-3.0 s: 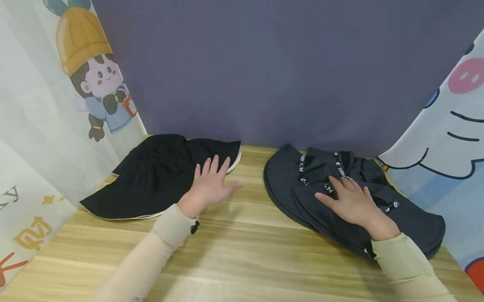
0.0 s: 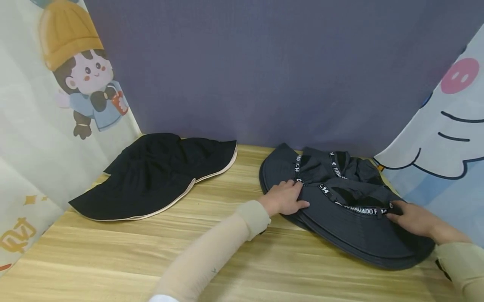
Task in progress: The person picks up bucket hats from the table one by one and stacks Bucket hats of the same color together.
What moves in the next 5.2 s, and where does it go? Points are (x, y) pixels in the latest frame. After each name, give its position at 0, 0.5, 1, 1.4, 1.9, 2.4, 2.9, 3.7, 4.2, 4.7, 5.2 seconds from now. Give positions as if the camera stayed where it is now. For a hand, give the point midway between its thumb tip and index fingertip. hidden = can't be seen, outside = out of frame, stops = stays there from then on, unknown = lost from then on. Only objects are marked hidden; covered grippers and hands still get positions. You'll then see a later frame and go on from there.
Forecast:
dark gray bucket hat with lettered band: (358, 218) (358, 219) (357, 224) (355, 224) (343, 217) (325, 211) (301, 211) (275, 214) (261, 219) (261, 228) (259, 232)
left hand: (309, 194) (307, 196) (308, 194) (308, 190) (295, 180) (276, 175) (253, 181) (226, 187) (214, 192) (215, 200) (218, 207)

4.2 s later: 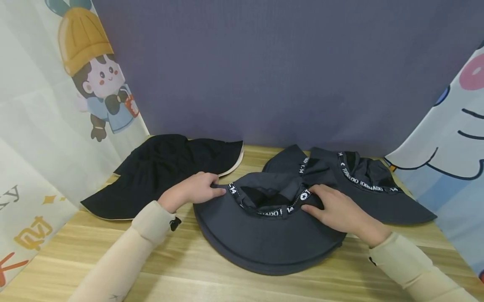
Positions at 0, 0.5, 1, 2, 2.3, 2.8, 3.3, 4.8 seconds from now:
dark gray bucket hat with lettered band: (267, 221) (267, 230) (265, 234) (265, 236) (265, 237) (269, 238) stops
dark gray bucket hat with lettered band: (301, 169) (301, 169) (301, 169) (301, 169) (301, 169) (301, 169) (307, 181) (315, 181)
left hand: (220, 193) (221, 201) (224, 208) (237, 225) stops
right hand: (308, 200) (305, 209) (305, 218) (301, 227) (313, 219) (330, 212) (335, 215) (338, 203)

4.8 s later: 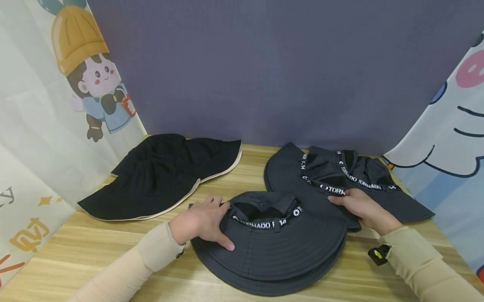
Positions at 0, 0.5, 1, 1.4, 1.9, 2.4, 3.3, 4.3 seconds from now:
dark gray bucket hat with lettered band: (312, 181) (318, 181) (323, 175) (321, 171) (316, 166) (316, 162) (301, 156) (282, 163)
left hand: (234, 227) (234, 227) (234, 227) (236, 226) (239, 221) (246, 204) (247, 143) (237, 146)
right hand: (336, 202) (353, 184) (351, 181) (352, 179) (351, 176) (354, 172) (346, 163) (336, 167)

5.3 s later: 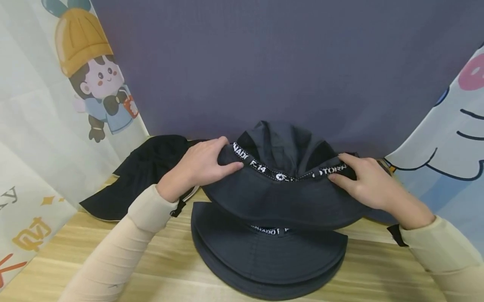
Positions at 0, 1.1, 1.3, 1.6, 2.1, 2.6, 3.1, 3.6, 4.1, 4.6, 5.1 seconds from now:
dark gray bucket hat with lettered band: (282, 179) (279, 206) (278, 212) (276, 223) (274, 233) (272, 240) (270, 241) (270, 241) (270, 242) (270, 238) (270, 226)
left hand: (236, 158) (234, 182) (232, 187) (231, 196) (232, 213) (231, 219) (231, 222) (233, 218) (234, 225) (239, 231) (242, 219)
right hand: (333, 168) (325, 187) (323, 191) (317, 202) (314, 215) (312, 223) (310, 225) (314, 230) (307, 260) (307, 253) (305, 234)

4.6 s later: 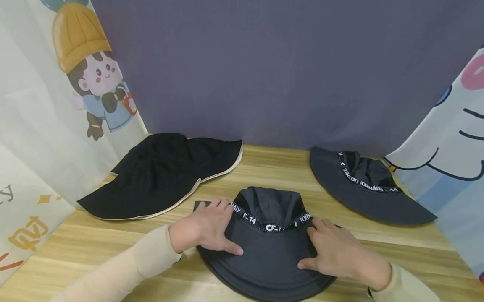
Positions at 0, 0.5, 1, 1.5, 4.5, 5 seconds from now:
dark gray bucket hat with lettered band: (270, 237) (270, 225) (272, 220) stops
dark gray bucket hat with lettered band: (368, 186) (368, 186) (368, 186) (368, 186) (363, 185) (359, 175)
left hand: (239, 230) (241, 218) (242, 212) stops
right hand: (307, 252) (305, 234) (308, 223) (349, 193) (399, 180) (394, 169)

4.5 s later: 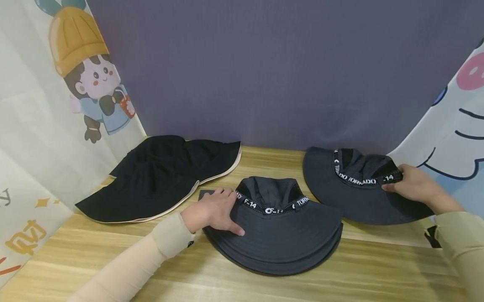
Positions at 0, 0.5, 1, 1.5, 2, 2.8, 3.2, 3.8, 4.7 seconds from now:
dark gray bucket hat with lettered band: (360, 185) (355, 176) (348, 169) (340, 164) (328, 156) (306, 151) (301, 151) (299, 161) (282, 192)
left hand: (242, 213) (242, 212) (242, 205) (248, 186) (257, 164) (251, 144) (247, 143) (240, 143) (236, 169)
right hand: (397, 179) (392, 169) (385, 165) (379, 162) (373, 158) (363, 157) (359, 155) (350, 151) (322, 175)

